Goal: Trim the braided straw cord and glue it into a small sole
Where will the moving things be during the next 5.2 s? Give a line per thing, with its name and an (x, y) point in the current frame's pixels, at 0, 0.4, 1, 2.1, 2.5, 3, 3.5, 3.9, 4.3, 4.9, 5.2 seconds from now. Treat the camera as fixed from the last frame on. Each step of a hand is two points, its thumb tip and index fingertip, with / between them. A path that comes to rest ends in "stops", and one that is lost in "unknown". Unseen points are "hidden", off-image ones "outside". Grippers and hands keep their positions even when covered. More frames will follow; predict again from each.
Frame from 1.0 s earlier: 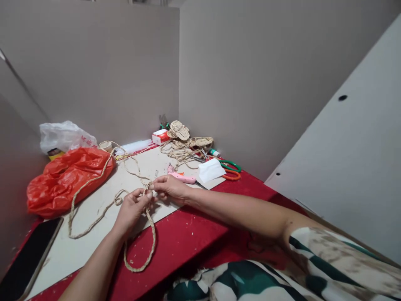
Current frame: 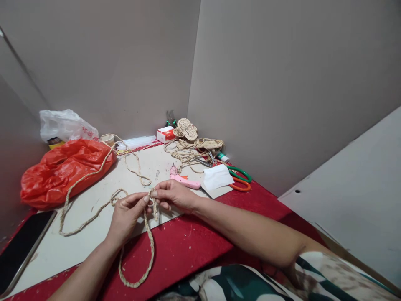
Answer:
braided straw cord: (149, 209) (151, 210) (149, 204) (150, 201) (150, 210) (148, 212) (151, 216) (149, 217) (140, 207) (146, 202) (146, 201)
left hand: (151, 198)/(151, 196) (152, 199)/(153, 196) (155, 202)/(154, 192) (155, 201)/(155, 193) (154, 197)/(156, 199) (151, 196)/(153, 203) (151, 208)/(154, 207) (155, 206)/(157, 203) (142, 194)/(141, 194) (142, 194)/(142, 192) (144, 195)/(145, 196)
right hand: (151, 195)/(156, 200) (150, 195)/(156, 201) (152, 190)/(153, 188) (155, 184)/(158, 189) (154, 192)/(157, 194) (153, 195)/(157, 197) (155, 199)/(153, 201) (154, 201)/(150, 203) (147, 203)/(149, 209) (150, 196)/(145, 204) (150, 194)/(146, 205)

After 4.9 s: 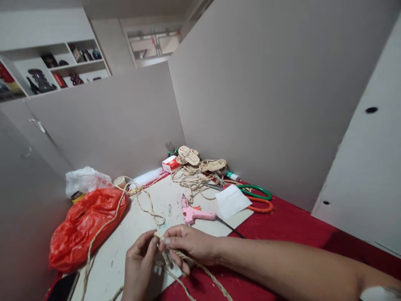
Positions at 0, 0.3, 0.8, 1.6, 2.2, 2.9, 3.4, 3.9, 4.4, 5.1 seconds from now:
braided straw cord: (163, 248) (163, 247) (157, 247) (153, 252) (157, 256) (161, 251) (161, 251) (165, 252) stops
pink hot glue gun: (195, 214) (195, 214) (195, 218) (207, 193) (179, 235) (186, 240) (185, 247) (187, 247) stops
left hand: (158, 239)/(158, 236) (159, 240)/(161, 240) (151, 238)/(153, 242) (151, 236)/(151, 239) (157, 238)/(158, 236) (160, 239)/(159, 237) (158, 238)/(159, 239) (161, 240)/(160, 242) stops
right hand: (164, 242)/(162, 250) (164, 238)/(163, 251) (200, 219)/(196, 209) (215, 204)/(205, 195) (175, 251)/(167, 249) (184, 255)/(191, 253) (185, 259)/(192, 256) stops

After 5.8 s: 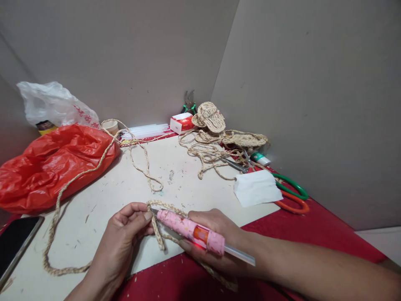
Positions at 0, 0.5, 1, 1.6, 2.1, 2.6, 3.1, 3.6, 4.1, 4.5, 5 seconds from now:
braided straw cord: (155, 227) (157, 229) (143, 213) (142, 222) (136, 228) (138, 220) (142, 216) (137, 208) (126, 197) stops
pink hot glue gun: (191, 231) (192, 228) (200, 192) (183, 190) (188, 185) stops
left hand: (152, 212)/(149, 211) (154, 214)/(152, 214) (139, 203)/(134, 201) (135, 205)/(130, 200) (131, 212)/(127, 205) (134, 214)/(131, 206) (136, 206)/(135, 204) (125, 201)/(122, 198) (107, 196)/(103, 194) (114, 196)/(110, 191) (118, 195)/(112, 191)
right hand: (184, 245)/(198, 246) (185, 242)/(200, 241) (194, 204)/(202, 207) (187, 194)/(183, 187) (130, 212)/(146, 232) (133, 210)/(149, 237) (136, 210)/(153, 233) (137, 224)/(155, 243) (136, 221)/(142, 185) (143, 216)/(137, 206) (144, 218)/(141, 207)

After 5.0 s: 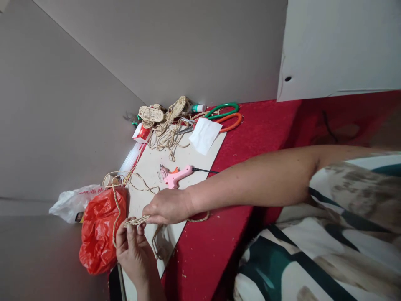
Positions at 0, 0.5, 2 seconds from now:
left hand: (129, 224)/(127, 224) (136, 220)/(135, 219) (132, 222)/(132, 214)
right hand: (147, 223)/(148, 218) (148, 222)/(148, 217) (140, 221)/(154, 232)

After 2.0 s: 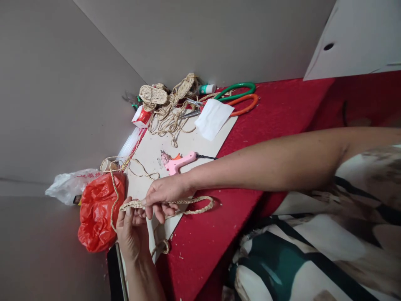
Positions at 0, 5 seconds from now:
braided straw cord: (135, 205) (154, 204)
left hand: (129, 208)/(129, 200) (150, 201)/(152, 197)

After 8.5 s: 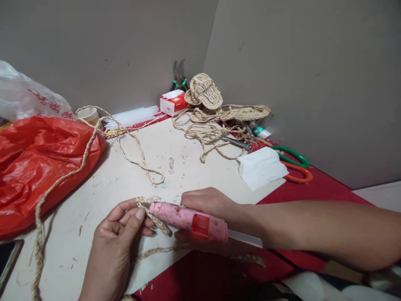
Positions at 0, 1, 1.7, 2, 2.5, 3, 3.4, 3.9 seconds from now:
braided straw cord: (154, 219) (153, 219) (153, 218) (153, 218) (151, 217) (145, 211) (141, 207) (138, 206)
pink hot glue gun: (189, 221) (191, 220) (192, 222) (193, 223) (193, 222) (195, 226) stops
left hand: (144, 212)/(140, 204) (145, 211)/(140, 208) (145, 212)/(140, 208) (145, 211)/(141, 207) (141, 210)/(136, 207) (139, 207)/(132, 204) (135, 207)/(128, 203) (131, 204)/(126, 201)
right hand: (179, 237)/(192, 226) (178, 231)/(197, 222) (181, 231)/(195, 222) (177, 234)/(193, 222) (175, 235)/(193, 223) (178, 239)/(196, 228) (179, 242)/(196, 230) (179, 241)/(198, 232)

